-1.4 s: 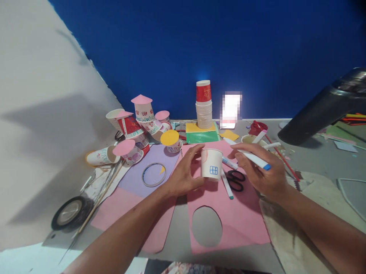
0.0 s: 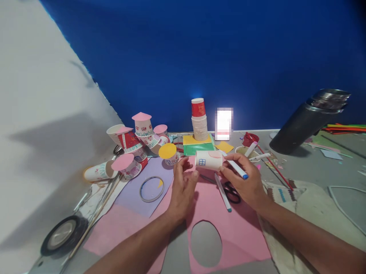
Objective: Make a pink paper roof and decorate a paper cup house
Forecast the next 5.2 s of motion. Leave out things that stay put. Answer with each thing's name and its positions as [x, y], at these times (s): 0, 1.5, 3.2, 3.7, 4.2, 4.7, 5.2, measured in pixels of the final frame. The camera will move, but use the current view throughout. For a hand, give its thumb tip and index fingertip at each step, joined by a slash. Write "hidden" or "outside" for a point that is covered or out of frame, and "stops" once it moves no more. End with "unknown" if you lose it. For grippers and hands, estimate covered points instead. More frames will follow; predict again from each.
white paper cup with drawn door and windows: [209, 161] [205, 173] hidden hidden [207, 177] stops
white marker with blue end: [236, 167] [240, 164] hidden hidden [232, 164] [242, 159] [236, 171]
left hand: [197, 171]/[191, 159] [204, 191]/[201, 159] unknown
right hand: [221, 167]/[225, 161] [233, 160]/[224, 162] [212, 155]/[211, 148] [210, 162]/[209, 155] [226, 168]/[221, 159] [236, 159]/[230, 160] [229, 173]/[224, 171]

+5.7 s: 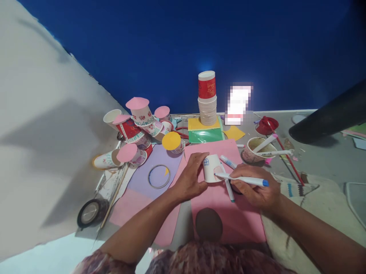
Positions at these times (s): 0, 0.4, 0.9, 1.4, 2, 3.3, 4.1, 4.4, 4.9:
white marker with blue end: [243, 180] [242, 179] [241, 177] [241, 175] [242, 176] [250, 171] stops
right hand: [235, 179]/[230, 179] [233, 178]/[228, 178] [233, 177]/[227, 178] [233, 175]/[228, 176] [233, 174]/[229, 176] [240, 169]/[235, 173] [240, 170]/[235, 173] [241, 169]/[236, 173] [242, 170]/[238, 176]

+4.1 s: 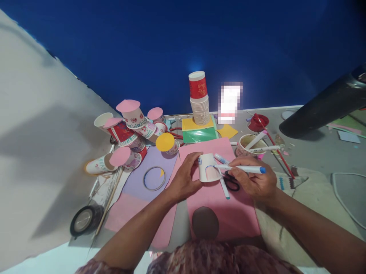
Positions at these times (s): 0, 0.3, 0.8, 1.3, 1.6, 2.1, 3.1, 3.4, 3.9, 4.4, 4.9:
white marker with blue end: [241, 168] [241, 168] [243, 169] [244, 170] [244, 171] [245, 171] [236, 177] [237, 178] [238, 174] [224, 155] [224, 157]
left hand: [205, 179]/[203, 155] [205, 179]/[203, 154] [207, 180]/[203, 154] [210, 181]/[202, 153] [209, 180]/[202, 153] [210, 180]/[202, 153] [206, 182]/[207, 156] [206, 182]/[207, 156] [205, 182]/[205, 155] [206, 181]/[204, 154] [211, 184]/[206, 155]
right hand: [232, 167]/[227, 171] [233, 166]/[228, 171] [234, 168]/[230, 173] [235, 169]/[232, 174] [235, 170]/[233, 177] [235, 169]/[232, 175] [226, 177]/[223, 179] [227, 178]/[223, 181] [230, 174]/[227, 175] [215, 183]/[214, 152] [216, 182]/[214, 155]

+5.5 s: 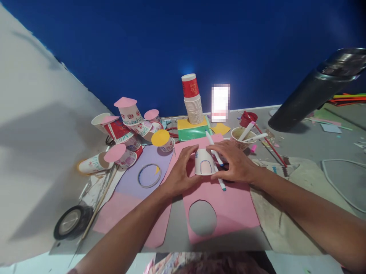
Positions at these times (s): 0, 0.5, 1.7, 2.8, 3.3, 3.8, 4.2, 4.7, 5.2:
white paper cup with drawn door and windows: [205, 162] [198, 155] [191, 149] [189, 148] [191, 149] [192, 148] [194, 150] [197, 152] [201, 154]
white marker with blue end: [214, 148] [229, 160] [214, 167] [205, 175] stops
left hand: [204, 176]/[200, 147] [197, 165]/[192, 144] [189, 161]/[181, 141] [185, 159]/[179, 138] [188, 162]/[180, 139] [192, 157]/[183, 141] [191, 157]/[185, 143] [197, 165]/[188, 143] [201, 169]/[193, 143]
right hand: [209, 176]/[205, 148] [222, 158]/[216, 154] [218, 165]/[203, 160] [212, 167]/[205, 169] [212, 166]/[206, 167] [213, 164]/[207, 165] [214, 161]/[209, 162] [214, 159]/[210, 160] [215, 161]/[216, 166]

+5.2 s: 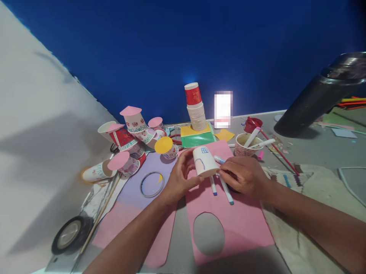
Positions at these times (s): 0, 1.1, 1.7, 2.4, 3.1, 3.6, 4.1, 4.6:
white paper cup with drawn door and windows: [205, 161] [196, 156] [200, 164] [202, 166] [201, 165] [202, 166] stops
white marker with green end: [226, 190] [225, 182] [228, 180] [227, 181] [233, 177] [228, 180] [231, 179] [235, 174]
left hand: [206, 178]/[197, 150] [198, 170]/[189, 148] [201, 179]/[199, 152] [207, 181]/[201, 154] [208, 180]/[199, 155] [208, 180]/[200, 156] [206, 181]/[203, 158] [205, 182]/[201, 157]
right hand: [220, 168]/[222, 174] [228, 181]/[224, 189] [223, 179]/[217, 179] [223, 180]/[217, 184] [226, 174]/[222, 178] [220, 177]/[220, 180] [222, 175]/[223, 185] [227, 170]/[228, 181]

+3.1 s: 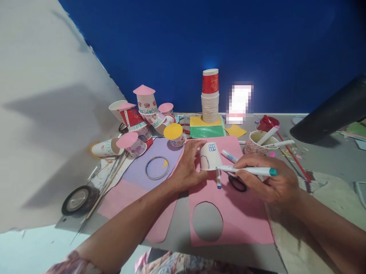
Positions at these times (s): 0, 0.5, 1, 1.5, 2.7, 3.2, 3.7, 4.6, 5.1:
white paper cup with drawn door and windows: [210, 156] [211, 158] [213, 160] [213, 158] [215, 155] [213, 160] [214, 163] [222, 160] [218, 161]
white marker with green end: [249, 170] [243, 172] [247, 172] [251, 168] [266, 157] [255, 167] [254, 172] [240, 149] [247, 154]
left hand: [214, 172]/[209, 145] [214, 172]/[210, 146] [212, 173]/[213, 149] [210, 174]/[211, 148] [214, 171]/[207, 144] [211, 175]/[211, 148] [217, 178]/[214, 152] [221, 182]/[215, 143] [213, 177]/[216, 147]
right hand: [238, 168]/[234, 170] [231, 170]/[230, 173] [234, 168]/[234, 178] [240, 163]/[239, 174] [251, 150]/[255, 162] [240, 164]/[241, 173] [239, 168]/[239, 178] [226, 177]/[225, 142] [232, 170]/[229, 147]

